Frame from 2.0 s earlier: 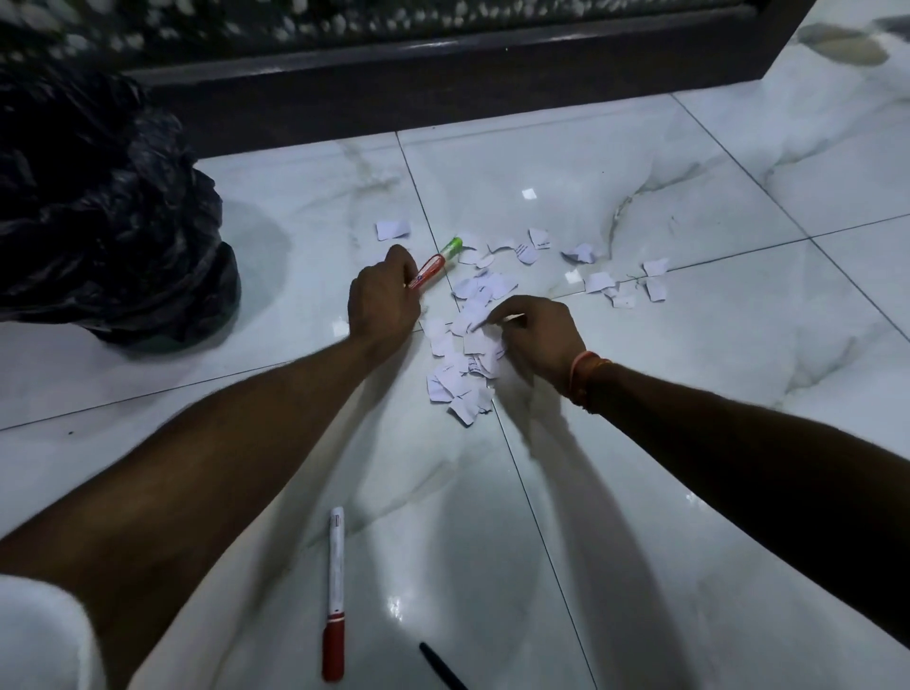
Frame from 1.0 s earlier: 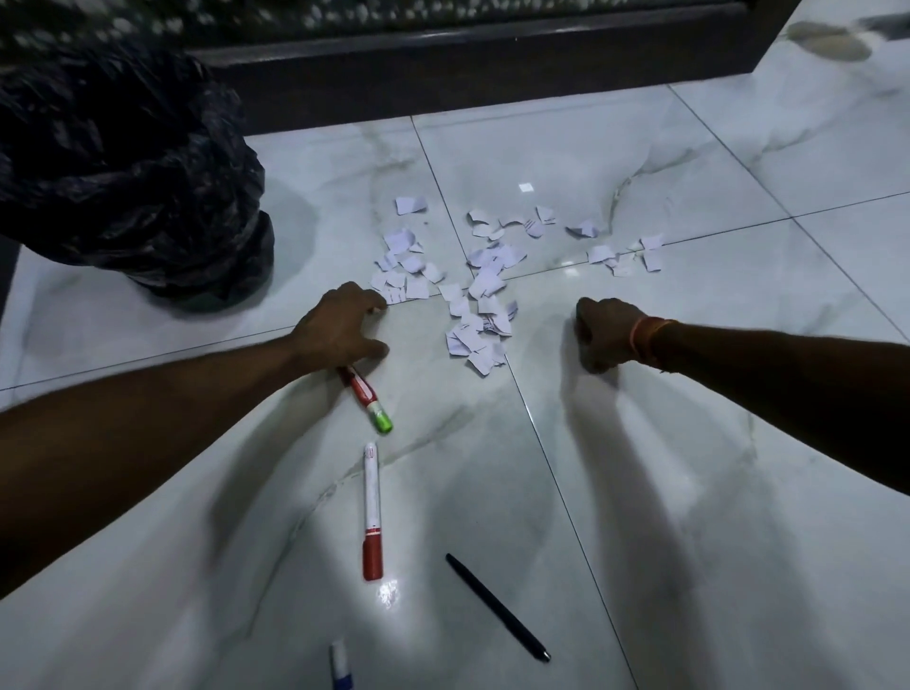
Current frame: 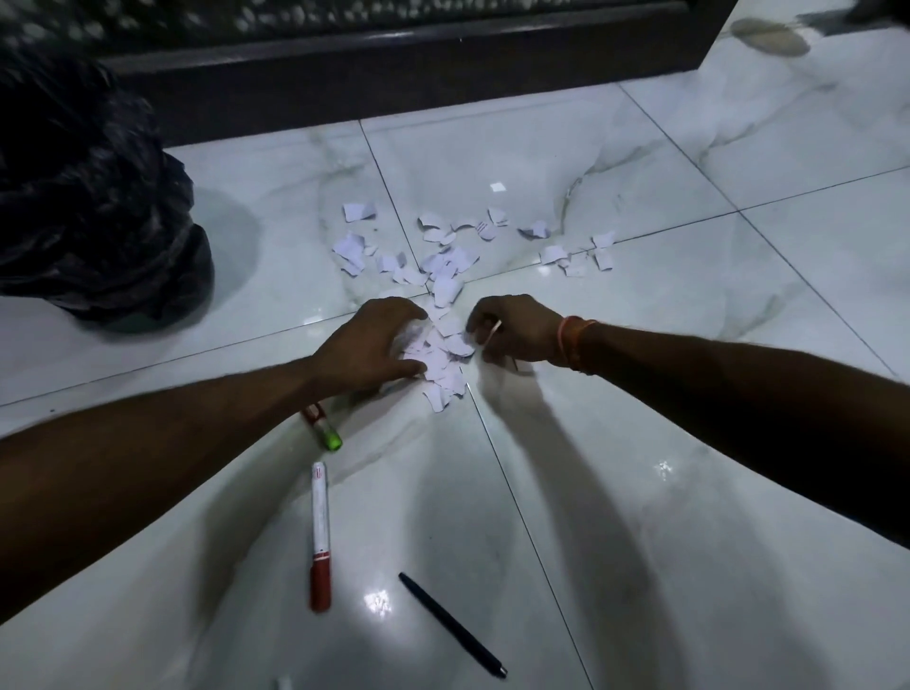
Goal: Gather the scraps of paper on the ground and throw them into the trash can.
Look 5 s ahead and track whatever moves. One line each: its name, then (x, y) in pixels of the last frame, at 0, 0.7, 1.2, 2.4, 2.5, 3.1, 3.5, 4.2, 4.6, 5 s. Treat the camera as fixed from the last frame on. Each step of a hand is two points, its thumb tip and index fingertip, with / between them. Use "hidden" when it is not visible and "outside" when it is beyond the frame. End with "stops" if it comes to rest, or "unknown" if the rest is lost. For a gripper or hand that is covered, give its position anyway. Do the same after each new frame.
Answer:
white paper scraps: (439, 341) (438, 309) (437, 307) (423, 310) (423, 312) (432, 338) (445, 349) (444, 345) (423, 284) (290, 181)
left hand: (430, 370)/(420, 318) (422, 329)/(386, 267) (371, 269)/(348, 262) (354, 282)/(327, 232) (353, 286)/(328, 232) (392, 342)/(387, 295) (411, 392)/(399, 313) (435, 352)/(435, 331) (410, 305)/(404, 274) (268, 191)/(248, 156)
right hand: (500, 353)/(482, 332) (501, 318)/(488, 299) (513, 282)/(533, 251) (380, 250)/(357, 226) (390, 249)/(362, 239) (460, 294)/(422, 282) (500, 378)/(479, 305) (458, 354)/(446, 324) (430, 302)/(426, 278) (266, 187)/(258, 163)

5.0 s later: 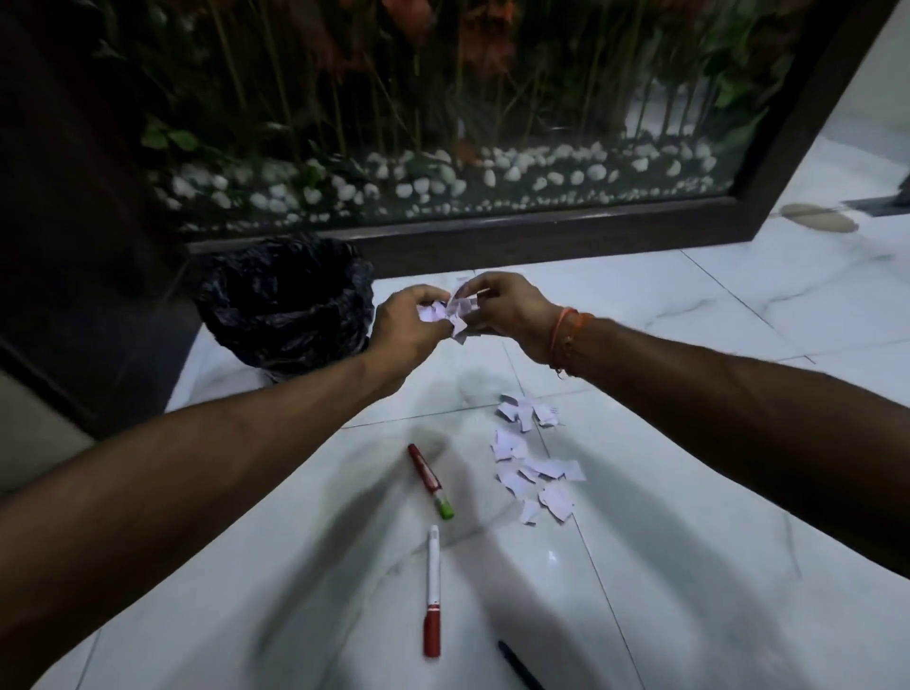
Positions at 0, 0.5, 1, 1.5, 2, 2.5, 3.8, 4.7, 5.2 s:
white paper scraps: (449, 313) (302, 261) (531, 457) (531, 457) (534, 456) (543, 470) (540, 457) (543, 446) (540, 432)
left hand: (456, 320)/(448, 301) (281, 275)/(277, 257) (317, 279)/(319, 256) (482, 408)/(478, 373) (518, 497)/(497, 419) (526, 496)/(518, 441) (538, 486)/(524, 429) (544, 435)/(534, 452) (547, 444)/(536, 442)
right hand: (455, 318)/(452, 305) (313, 257)/(307, 244) (376, 272)/(360, 259) (535, 382)/(521, 366) (547, 431)/(520, 402) (573, 493)/(557, 423) (551, 494)/(542, 426) (545, 458)/(551, 449) (541, 446)/(545, 430)

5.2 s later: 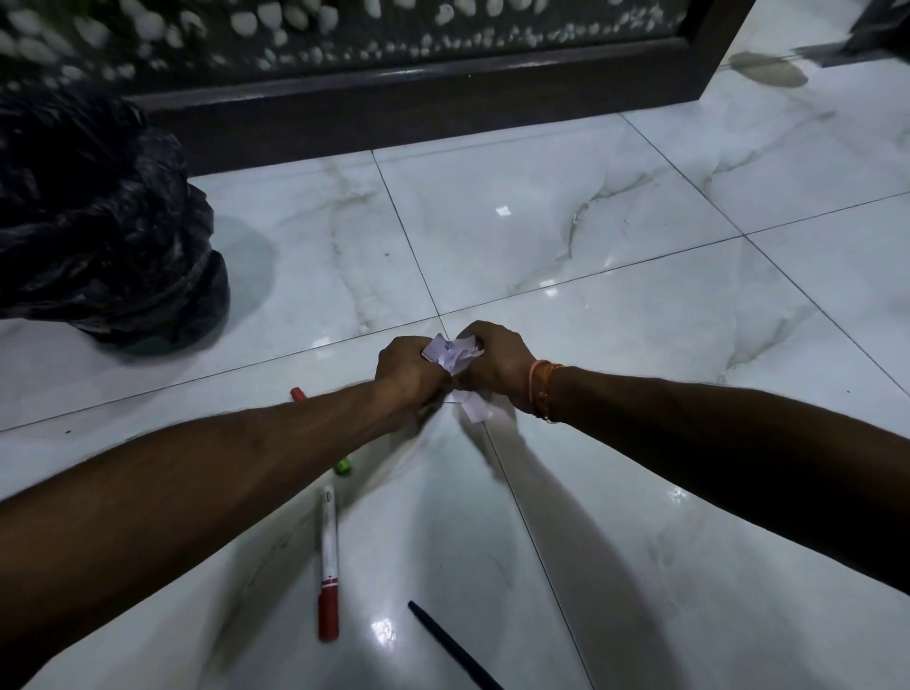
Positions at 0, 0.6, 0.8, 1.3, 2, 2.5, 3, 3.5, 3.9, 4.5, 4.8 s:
white paper scraps: (452, 356) (347, 259) (214, 198) outside (443, 400) (455, 383) (446, 384) (451, 382) (453, 381) (429, 352) (350, 285)
left hand: (459, 371)/(447, 368) (367, 294)/(354, 264) (251, 248)/(242, 210) (4, 195)/outside (299, 294)/(303, 253) (437, 416)/(426, 354) (441, 405)/(436, 367) (450, 400)/(456, 387) (452, 386)/(454, 380) (420, 365)/(420, 353) (329, 300)/(325, 287)
right hand: (452, 373)/(458, 353) (329, 281)/(352, 258) (211, 230)/(239, 198) (28, 157)/(17, 113) (338, 270)/(327, 255) (485, 432)/(457, 360) (465, 399)/(451, 395) (450, 386)/(464, 382) (449, 382)/(466, 381) (428, 367)/(435, 354) (329, 302)/(338, 287)

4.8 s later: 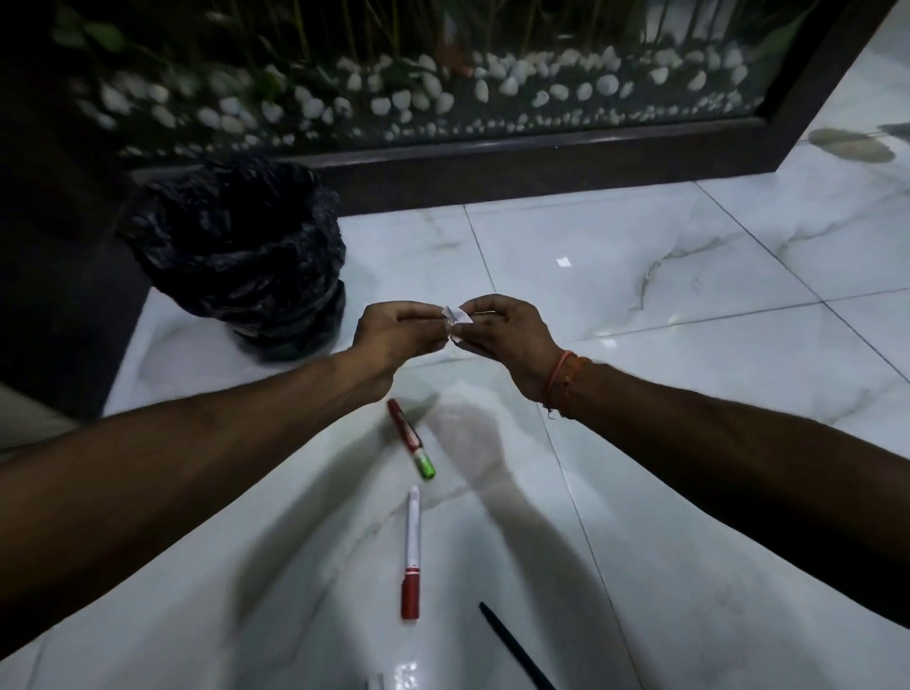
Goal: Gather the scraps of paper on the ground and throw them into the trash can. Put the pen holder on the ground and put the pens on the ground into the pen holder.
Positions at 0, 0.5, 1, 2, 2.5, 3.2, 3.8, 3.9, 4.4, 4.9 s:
cream octagonal pen holder: hidden hidden hidden hidden hidden hidden hidden hidden (525, 353) (500, 423)
white paper scraps: (456, 317) (248, 200) (266, 260) (266, 260) (266, 260) (266, 260) (266, 260) (266, 260) (266, 260) hidden
left hand: (446, 327)/(443, 316) (199, 211)/(203, 190) (145, 239)/(144, 217) unknown
right hand: (448, 328)/(456, 317) (246, 190)/(240, 171) (231, 236)/(205, 215) unknown

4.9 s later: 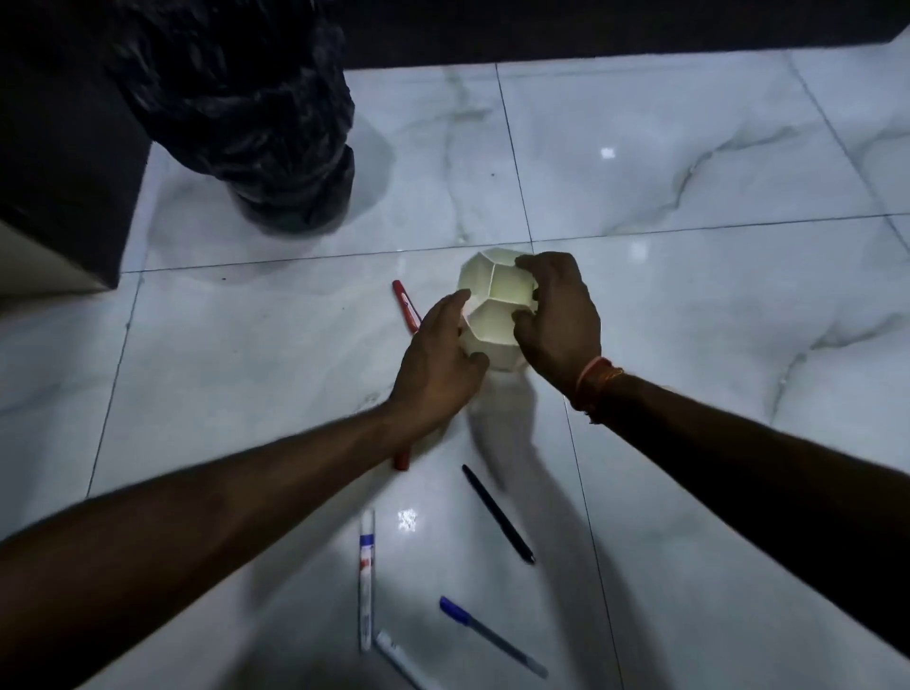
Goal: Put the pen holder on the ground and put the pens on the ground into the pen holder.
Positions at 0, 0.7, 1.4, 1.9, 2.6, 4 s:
red correction pen with green cap: (407, 307) (410, 319) (422, 360) (530, 273) (510, 314) (510, 314)
white marker with red cap: (401, 458) (389, 401) (388, 346) (496, 235) (505, 301) (505, 301)
black pen: (498, 514) (498, 514) (498, 514) (498, 514) (498, 514) (504, 486)
blue-capped ballpoint pen: (492, 636) (492, 636) (492, 636) (492, 636) (492, 636) (481, 555)
left hand: (481, 357)/(468, 298) (389, 425)/(377, 402) (394, 334)/(388, 310) (502, 210)/(495, 193) (477, 247)/(474, 231) (451, 571)/(441, 552)
right hand: (525, 320)/(520, 266) (434, 373)/(421, 359) (445, 353)/(436, 348) (555, 227)/(544, 207) (555, 259)/(544, 227) (538, 524)/(542, 510)

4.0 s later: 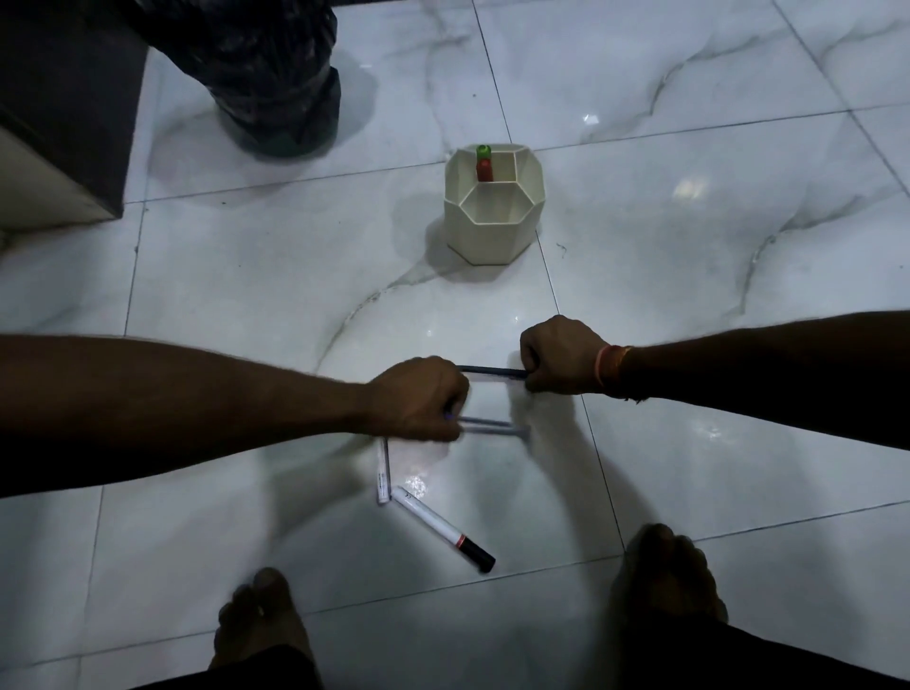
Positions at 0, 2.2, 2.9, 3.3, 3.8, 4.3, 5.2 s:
red correction pen with green cap: (483, 152) (483, 152) (483, 152) (483, 152) (483, 152) (452, 53) hidden
white marker with red cap: (485, 169) (485, 169) (485, 169) (485, 169) (485, 169) (486, 39) hidden
black pen: (500, 373) (532, 199) (532, 199) (532, 199) (519, 150) (502, 81) hidden
blue-capped ballpoint pen: (482, 423) (518, 214) (518, 214) (518, 214) (518, 214) (496, 104) hidden
white marker with blue band: (382, 467) (392, 382) (431, 149) (455, 132) (451, 173) (403, 55) hidden
white marker with black cap: (444, 529) (436, 387) (533, 196) (555, 111) (524, 169) (523, 13) hidden
cream octagonal pen holder: (493, 203) (493, 203) (493, 203) (493, 203) (493, 201) (468, 67) hidden
left hand: (455, 427)/(445, 414) (404, 351)/(389, 322) (422, 115)/(418, 99) (445, 101)/(440, 89) (450, 197)/(447, 206) (394, 97)/(396, 107) unknown
right hand: (532, 387)/(535, 374) (471, 425)/(455, 408) (540, 147)/(541, 146) (558, 86)/(559, 70) (541, 196)/(544, 183) (544, 69)/(513, 55) unknown

